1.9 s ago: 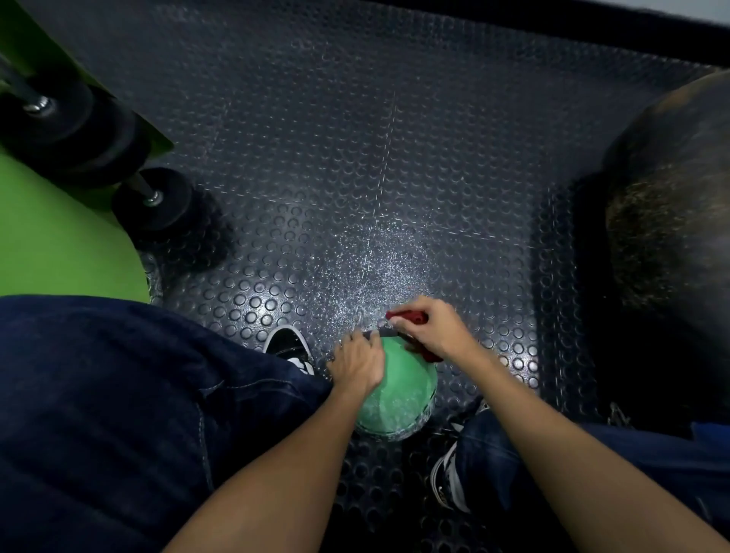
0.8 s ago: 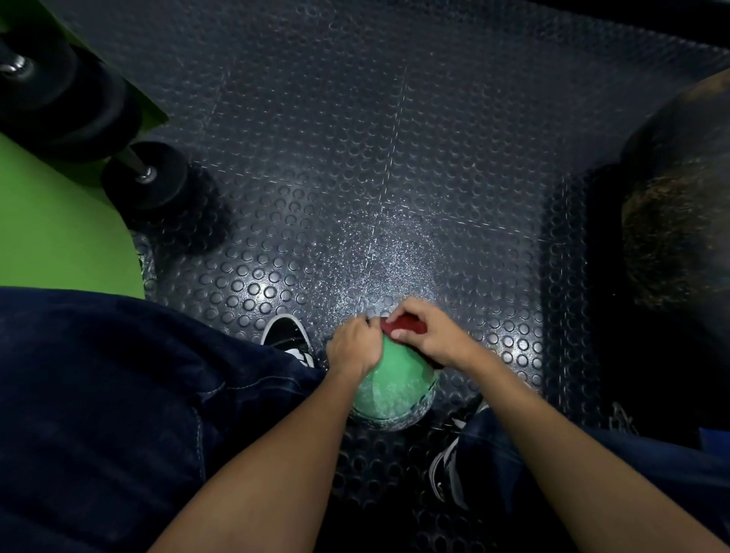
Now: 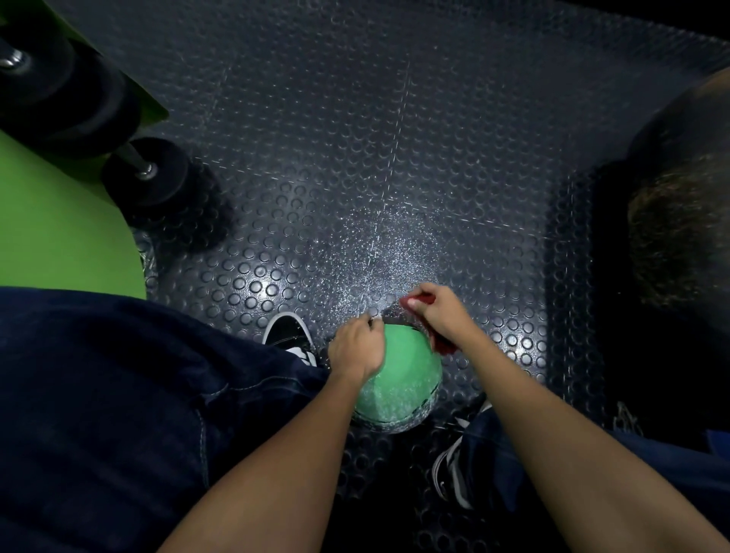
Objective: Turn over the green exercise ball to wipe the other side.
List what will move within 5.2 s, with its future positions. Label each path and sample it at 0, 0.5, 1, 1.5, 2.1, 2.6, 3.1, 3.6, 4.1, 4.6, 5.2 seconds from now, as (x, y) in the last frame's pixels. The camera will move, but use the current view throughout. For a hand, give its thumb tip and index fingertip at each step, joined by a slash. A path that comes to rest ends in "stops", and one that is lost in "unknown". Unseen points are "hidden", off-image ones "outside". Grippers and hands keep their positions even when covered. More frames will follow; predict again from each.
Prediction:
green and black exercise ball: (394, 377) (392, 373) (389, 371) (390, 369) (388, 342) (388, 352) (389, 353) (390, 354) (389, 349) (399, 340) (400, 339)
red cloth: (429, 319) (421, 319) (421, 317) (434, 323) (423, 303) (417, 309) (416, 305) (429, 316) (440, 317) (408, 282) (410, 297)
left hand: (378, 314)/(372, 314) (371, 311)/(371, 326) (368, 312)/(370, 325) (376, 307)/(371, 310) (384, 284)/(382, 289) (382, 293)/(385, 300) (375, 296)/(379, 294) (376, 296)/(380, 294) (375, 292)/(377, 301) (382, 283)/(394, 301) (378, 287)/(389, 303)
right hand: (409, 304)/(409, 302) (403, 308)/(400, 304) (406, 306)/(401, 297) (416, 309)/(411, 303) (414, 292)/(406, 283) (407, 302)/(401, 298) (403, 303)/(398, 293) (409, 298)/(407, 293) (423, 299)/(418, 289) (401, 289)/(388, 280) (404, 304)/(392, 295)

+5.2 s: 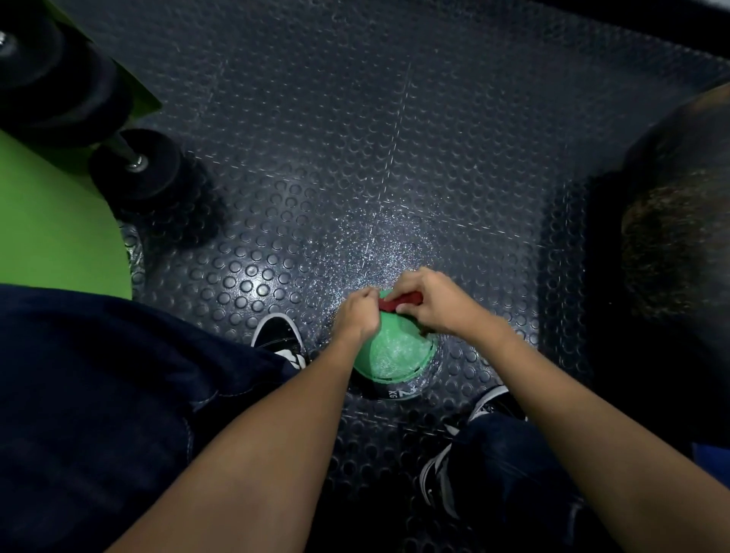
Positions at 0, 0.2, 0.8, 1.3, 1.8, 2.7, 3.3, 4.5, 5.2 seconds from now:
green and black exercise ball: (391, 344) (397, 342) (394, 346) (394, 349) (393, 345) (406, 347) (423, 327) stops
red cloth: (403, 302) (417, 279) (405, 291) (398, 297) (411, 309) (418, 295) (434, 264) (440, 294) (435, 294)
left hand: (371, 291)/(382, 307) (373, 289)/(380, 296) (381, 288)/(378, 296) (377, 289)/(377, 297) (375, 288)/(381, 311) (381, 293)/(389, 306) (389, 281)/(396, 294) stops
right hand: (397, 309)/(385, 300) (405, 280)/(398, 270) (397, 295)/(392, 284) (397, 298)/(387, 289) (405, 313)/(392, 302) (413, 298)/(403, 284) (424, 269)/(418, 256) (436, 301)/(423, 292) (430, 301)/(415, 291)

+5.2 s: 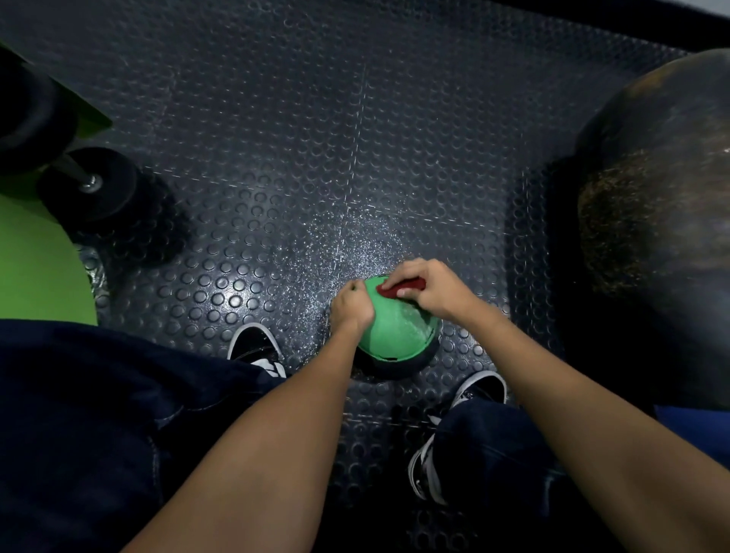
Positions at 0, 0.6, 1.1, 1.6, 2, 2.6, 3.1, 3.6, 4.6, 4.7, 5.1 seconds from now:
red cloth: (403, 290) (438, 274) (426, 272) (401, 279) (416, 281) (404, 290) (402, 301) (406, 299) (432, 300) (441, 317) (413, 262)
left hand: (355, 281)/(365, 292) (371, 273)/(364, 268) (382, 274)/(381, 269) (376, 273)/(380, 271) (378, 272)/(379, 263) (373, 268)/(377, 262) (371, 268)/(379, 267) (372, 267)/(381, 265) (384, 276)/(378, 270) (382, 275)/(377, 273) (370, 274)/(371, 254)
right hand: (399, 297)/(383, 289) (428, 277)/(423, 255) (417, 277)/(412, 257) (396, 280)/(386, 263) (409, 287)/(395, 274) (400, 294)/(386, 276) (403, 309)/(385, 300) (397, 303)/(386, 291) (426, 297)/(422, 285) (432, 317)/(429, 303) (410, 263)/(405, 248)

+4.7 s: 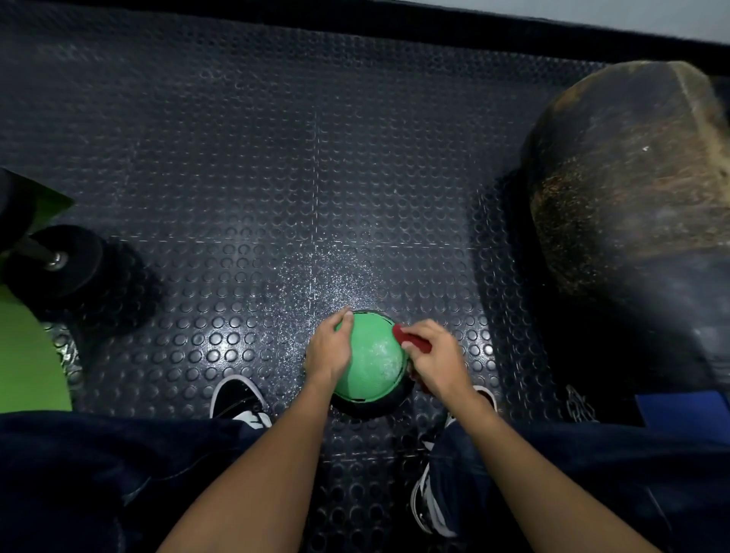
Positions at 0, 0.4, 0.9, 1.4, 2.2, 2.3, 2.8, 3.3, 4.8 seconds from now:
green and black exercise ball: (367, 363) (367, 350) (375, 343) (373, 341) (369, 340) (373, 339) (372, 338) (371, 333) (366, 344)
red cloth: (413, 341) (379, 291) (409, 305) (414, 311) (387, 321) (403, 299) (407, 311) (393, 310) (390, 323)
left hand: (352, 309)/(348, 306) (339, 310)/(339, 290) (353, 302)/(356, 289) (348, 299)/(356, 290) (346, 295)/(355, 287) (347, 294)/(355, 286) (350, 294)/(358, 286) (352, 287)/(359, 281) (347, 297)/(361, 291)
right hand: (404, 343)/(400, 329) (375, 293)/(369, 279) (401, 304)/(394, 294) (404, 311)/(400, 303) (379, 323)/(373, 317) (393, 300)/(388, 291) (399, 308)/(399, 296) (389, 312)/(383, 301) (384, 327)/(376, 315)

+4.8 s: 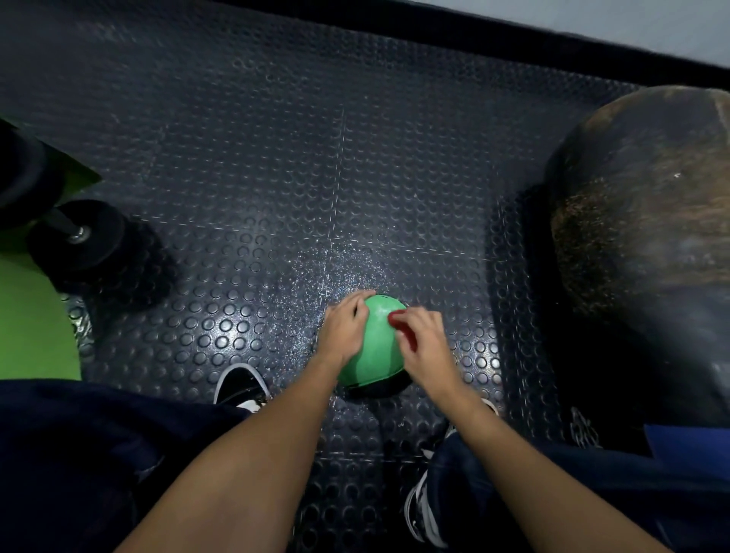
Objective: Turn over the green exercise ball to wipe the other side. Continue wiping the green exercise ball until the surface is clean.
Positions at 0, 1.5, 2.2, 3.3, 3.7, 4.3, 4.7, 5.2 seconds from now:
green and black exercise ball: (375, 345) (376, 344) (377, 347) (378, 357) (369, 354) (350, 326) (349, 321) (345, 321)
red cloth: (403, 327) (389, 312) (385, 314) (411, 326) (398, 334) (365, 310) (373, 272) (383, 296)
left hand: (361, 298)/(375, 292) (363, 292)/(374, 290) (362, 299)/(373, 292) (363, 312)/(379, 302) (349, 309)/(364, 301) (337, 281)/(333, 270) (332, 274)/(329, 271) (329, 274)/(332, 268)
right hand: (396, 331)/(389, 318) (388, 314)/(373, 307) (387, 321)/(370, 316) (405, 335)/(396, 325) (395, 345)/(380, 329) (359, 321)/(354, 304) (364, 270)/(362, 254) (376, 298)/(365, 286)

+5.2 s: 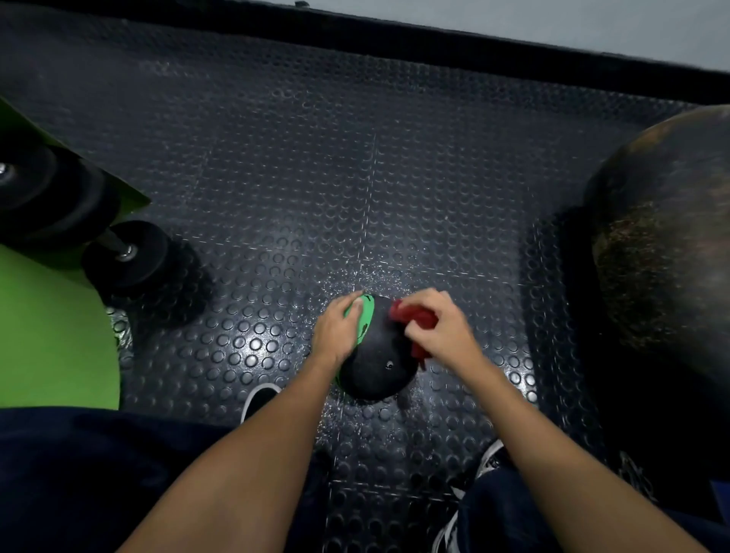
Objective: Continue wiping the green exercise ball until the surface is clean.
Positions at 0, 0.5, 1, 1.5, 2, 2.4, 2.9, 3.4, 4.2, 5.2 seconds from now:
green and black exercise ball: (374, 347) (374, 360) (377, 402) (368, 408) (358, 396) (364, 397) (362, 400) (360, 402) (361, 405) (358, 408)
red cloth: (415, 324) (415, 367) (407, 413) (397, 390) (384, 385) (417, 412) (410, 425) (398, 410) (411, 414) (379, 407)
left hand: (359, 298)/(362, 291) (367, 316)/(359, 306) (355, 350)/(337, 352) (358, 353)/(341, 345) (349, 344)/(338, 339) (352, 343)/(341, 337) (351, 346)/(343, 337) (351, 347)/(344, 338) (353, 351)/(346, 340) (350, 354)/(346, 343)
right hand: (408, 326)/(396, 313) (404, 371)/(399, 363) (395, 426)/(389, 414) (381, 374)/(378, 357) (372, 374)/(365, 353) (406, 387)/(400, 378) (406, 392)/(404, 390) (386, 418)/(383, 405) (400, 385)/(401, 379) (364, 409)/(368, 387)

